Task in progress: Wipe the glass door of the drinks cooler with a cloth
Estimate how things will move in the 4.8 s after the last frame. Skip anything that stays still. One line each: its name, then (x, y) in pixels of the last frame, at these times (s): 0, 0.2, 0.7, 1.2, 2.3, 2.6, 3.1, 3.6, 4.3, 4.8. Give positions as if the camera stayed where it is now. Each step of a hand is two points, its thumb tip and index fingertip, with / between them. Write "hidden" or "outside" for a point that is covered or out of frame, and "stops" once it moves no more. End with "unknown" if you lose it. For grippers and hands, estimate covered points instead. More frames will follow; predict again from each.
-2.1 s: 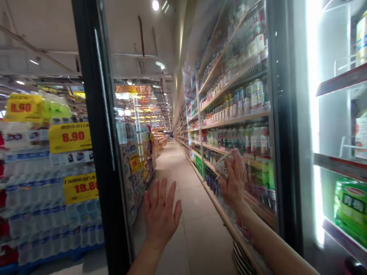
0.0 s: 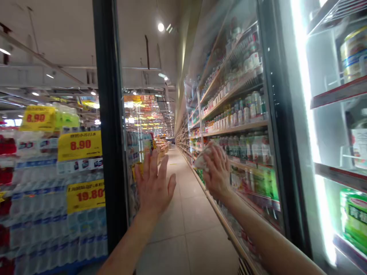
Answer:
crumpled white cloth: (209, 157) (228, 148) (242, 144) (245, 144) (229, 144) (211, 156) (221, 154) (207, 173) (235, 163) (211, 174)
left hand: (173, 175)/(168, 157) (174, 171)/(169, 154) (173, 172)/(168, 155) (172, 172)/(167, 155) (172, 173)/(168, 155) (173, 173)/(169, 155) (175, 174)/(169, 156) (177, 180)/(171, 161) (174, 185)/(171, 167) (174, 185)/(170, 168)
right hand: (208, 168)/(206, 153) (220, 159)/(221, 145) (230, 151)/(234, 138) (236, 151)/(240, 138) (219, 159)/(222, 143) (208, 171)/(204, 156) (213, 169)/(214, 153) (210, 184)/(206, 169) (229, 174)/(233, 160) (213, 185)/(209, 171)

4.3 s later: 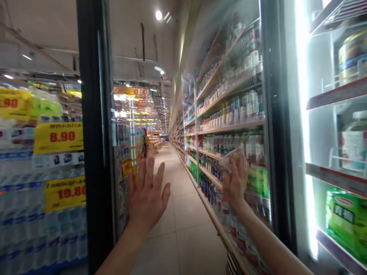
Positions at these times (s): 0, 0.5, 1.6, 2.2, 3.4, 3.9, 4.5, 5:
crumpled white cloth: (232, 161) (207, 172) (135, 224) (173, 209) (249, 186) (240, 189) (244, 177) (241, 167)
left hand: (167, 183)/(164, 163) (167, 183)/(164, 165) (111, 237)/(110, 215) (141, 248)/(143, 227) (158, 240)/(163, 225) (159, 236)/(163, 223) (158, 239)/(163, 225) (157, 241)/(161, 226)
right hand: (225, 173)/(230, 157) (209, 184)/(205, 169) (138, 246)/(122, 237) (167, 240)/(160, 226) (233, 203)/(238, 189) (237, 198)/(240, 184) (235, 188)/(236, 174) (227, 181)/(231, 167)

